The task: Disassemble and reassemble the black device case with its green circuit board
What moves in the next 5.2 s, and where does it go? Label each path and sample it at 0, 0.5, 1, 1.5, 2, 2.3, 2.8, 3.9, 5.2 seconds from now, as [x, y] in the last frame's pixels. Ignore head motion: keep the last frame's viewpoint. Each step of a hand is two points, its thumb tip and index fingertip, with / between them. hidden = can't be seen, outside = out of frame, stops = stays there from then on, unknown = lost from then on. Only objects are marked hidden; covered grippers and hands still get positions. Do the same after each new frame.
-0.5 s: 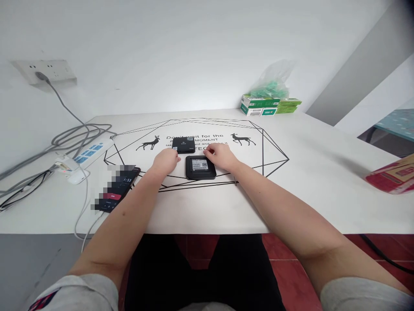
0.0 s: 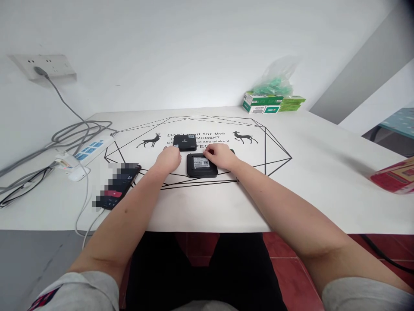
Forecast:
green-handled screwdriver: [233, 153] [233, 153] [233, 153] [233, 153] [233, 153] [233, 153] [233, 153] [233, 153] [222, 137]
left hand: [179, 156]/[178, 160] [192, 160]/[191, 163] [191, 166]/[191, 170] [177, 155]/[178, 159] [181, 154]/[183, 157] [195, 150]/[196, 152] [193, 151]/[193, 155] [191, 156]/[192, 159] [200, 185]/[203, 156]
right hand: [205, 152]/[206, 157] [205, 152]/[205, 157] [205, 153]/[206, 157] [205, 152]/[205, 157] [205, 152]/[204, 153] [195, 150]/[199, 149] [205, 154]/[203, 152] [212, 157]/[207, 161] [218, 134]/[219, 123]

